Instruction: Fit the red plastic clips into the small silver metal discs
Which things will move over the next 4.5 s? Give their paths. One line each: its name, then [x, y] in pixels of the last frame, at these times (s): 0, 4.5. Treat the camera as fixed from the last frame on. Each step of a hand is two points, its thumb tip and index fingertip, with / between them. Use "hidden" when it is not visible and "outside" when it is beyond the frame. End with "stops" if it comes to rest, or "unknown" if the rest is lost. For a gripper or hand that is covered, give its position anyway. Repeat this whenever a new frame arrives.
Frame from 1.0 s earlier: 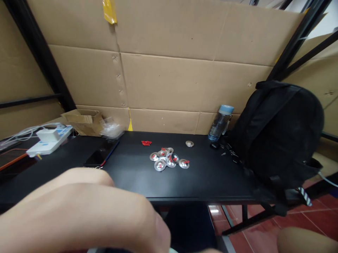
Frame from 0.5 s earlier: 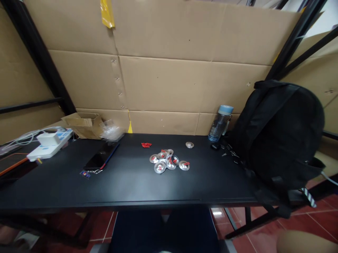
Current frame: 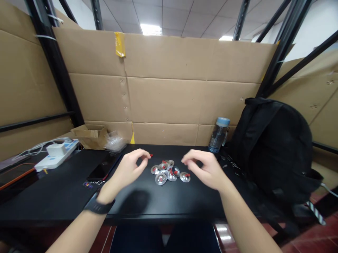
left hand: [146, 158]/[149, 159] [144, 141]/[146, 140]
right hand: [185, 158]/[180, 160] [187, 155]/[185, 152]

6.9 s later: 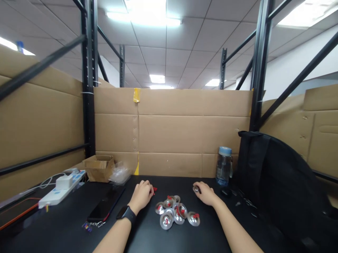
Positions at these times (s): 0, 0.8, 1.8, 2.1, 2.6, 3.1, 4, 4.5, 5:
silver metal disc: [182, 210] [182, 200] [174, 194] [186, 181] [196, 188] hidden hidden hidden hidden
red plastic clip: [182, 211] [182, 199] [176, 194] [159, 185] hidden hidden hidden hidden hidden
silver metal disc: hidden hidden hidden [177, 208] [177, 208] [178, 207] [178, 205] [176, 186] [173, 192]
red plastic clip: hidden hidden hidden hidden hidden [175, 210] [178, 201] [177, 186] [173, 192]
left hand: [150, 192]/[152, 193] [157, 191]/[160, 190] [172, 193]/[172, 195] [157, 185]/[157, 188] [164, 192]/[164, 194] [179, 219]/[182, 215] [176, 203]/[179, 204] [172, 192]/[174, 189] [172, 198]/[174, 197]
right hand: [198, 192]/[193, 186] [183, 208]/[179, 195] [171, 202]/[170, 189] [184, 188]/[184, 177] [196, 191]/[195, 187] [193, 190]/[190, 181] [177, 216]/[175, 204] [177, 191]/[177, 182] [174, 200]/[173, 186]

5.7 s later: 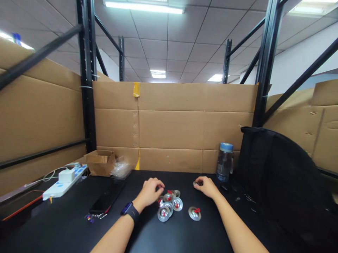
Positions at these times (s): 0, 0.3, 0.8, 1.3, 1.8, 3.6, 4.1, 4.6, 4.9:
silver metal disc: [168, 207] [168, 207] [171, 202] [168, 195] [171, 187] hidden hidden hidden hidden
red plastic clip: hidden hidden [172, 201] [166, 194] [170, 187] hidden hidden hidden hidden
silver metal disc: [177, 204] [177, 204] [177, 204] [177, 204] [177, 204] hidden [176, 185] [200, 181] [198, 181]
red plastic clip: [177, 205] [177, 205] [177, 205] [177, 205] [177, 205] hidden [173, 187] [151, 184] hidden
left hand: [162, 190]/[164, 190] [176, 207]/[176, 204] [170, 197]/[174, 199] [167, 194]/[168, 198] [168, 184]/[170, 185] unknown
right hand: [197, 187]/[196, 184] [197, 186]/[194, 182] [188, 186]/[185, 182] [186, 187]/[184, 186] [175, 193]/[174, 180] [196, 184]/[192, 180] [171, 192]/[171, 177] [197, 184]/[197, 179] [196, 188]/[195, 183]

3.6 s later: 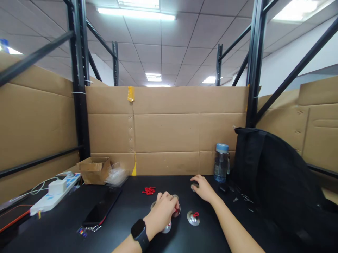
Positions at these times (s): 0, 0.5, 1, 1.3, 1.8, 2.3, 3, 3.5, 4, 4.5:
silver metal disc: hidden [171, 193] [196, 184] [195, 185] hidden hidden hidden hidden hidden hidden
red plastic clip: hidden [171, 192] [148, 190] hidden hidden hidden hidden hidden hidden hidden
silver metal disc: [166, 226] [166, 226] [166, 226] [166, 226] [166, 223] [171, 206] [170, 190] [169, 195] [178, 186] [194, 187]
red plastic clip: [165, 222] [165, 222] [165, 222] [165, 222] [168, 220] [171, 202] [173, 190] [172, 195] [160, 189] [150, 191]
right hand: [193, 187]/[190, 182] [168, 197]/[168, 182] [195, 186]/[195, 181] [194, 190]/[193, 185] [192, 190]/[189, 184] [174, 208]/[170, 198] [169, 198]/[169, 183] [169, 204]/[167, 188] [176, 193]/[176, 180] [193, 190]/[192, 186]

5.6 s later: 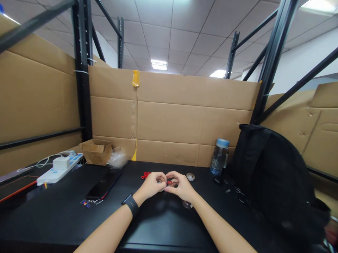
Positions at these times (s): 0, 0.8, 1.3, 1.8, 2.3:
silver metal disc: [166, 182] [191, 177] hidden hidden hidden
red plastic clip: [170, 183] [146, 176] hidden hidden hidden
silver metal disc: [153, 190] [153, 190] [153, 190] [164, 183] [170, 184]
red plastic clip: [153, 190] [153, 190] [153, 188] [164, 180] [172, 184]
left hand: [164, 186]/[166, 185] [144, 178]/[147, 177] [151, 191]/[155, 189] [161, 180]/[164, 180] [166, 176]/[167, 175]
right hand: [166, 191]/[166, 178] [191, 180]/[190, 174] [184, 179]/[181, 171] [162, 190]/[161, 185] [167, 191]/[166, 185]

